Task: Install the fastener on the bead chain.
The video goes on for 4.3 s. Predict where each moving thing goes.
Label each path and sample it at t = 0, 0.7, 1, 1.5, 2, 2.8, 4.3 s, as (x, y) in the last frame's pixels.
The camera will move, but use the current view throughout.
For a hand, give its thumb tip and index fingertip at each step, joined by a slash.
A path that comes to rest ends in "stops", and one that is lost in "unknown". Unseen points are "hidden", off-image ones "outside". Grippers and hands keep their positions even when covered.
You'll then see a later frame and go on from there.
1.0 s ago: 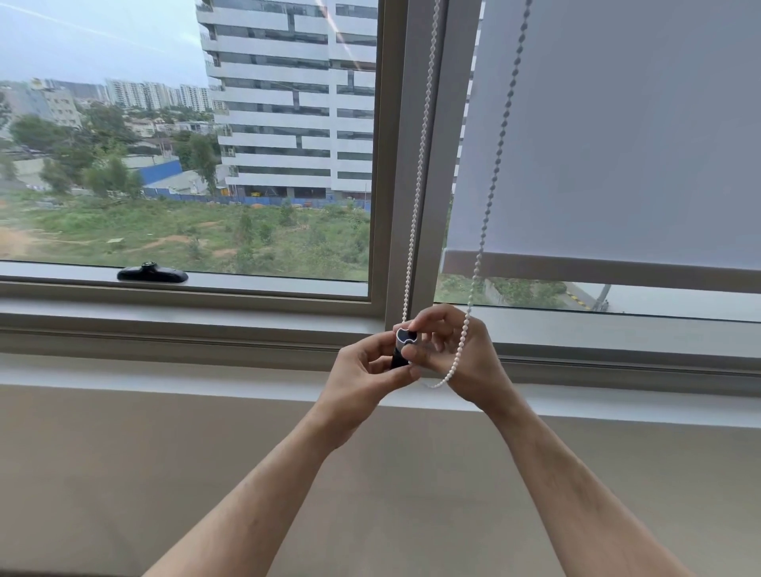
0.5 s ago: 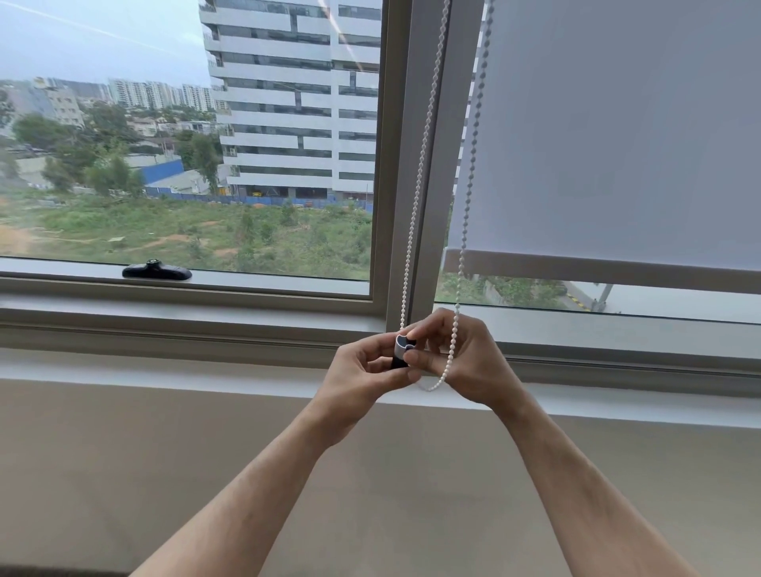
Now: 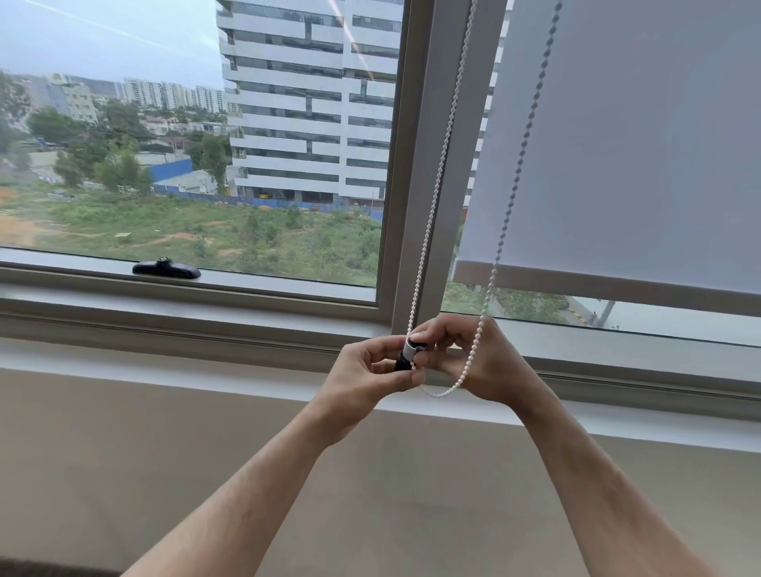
black and silver chain fastener: (407, 358) (402, 364) (400, 368) (402, 375) (403, 369) (403, 384) (405, 412)
white bead chain: (430, 226) (418, 224) (417, 223) (414, 223) (423, 219) (402, 227) (435, 248)
left hand: (421, 381)/(426, 345) (418, 381)/(424, 350) (418, 382)/(424, 356) (410, 386)/(419, 361) (414, 379)/(424, 353) (413, 393)/(416, 350) (408, 420)/(402, 404)
right hand: (415, 358)/(414, 345) (411, 357)/(411, 349) (410, 359)/(411, 353) (414, 360)/(413, 352) (416, 353)/(414, 349) (414, 368)/(423, 355) (412, 397)/(410, 387)

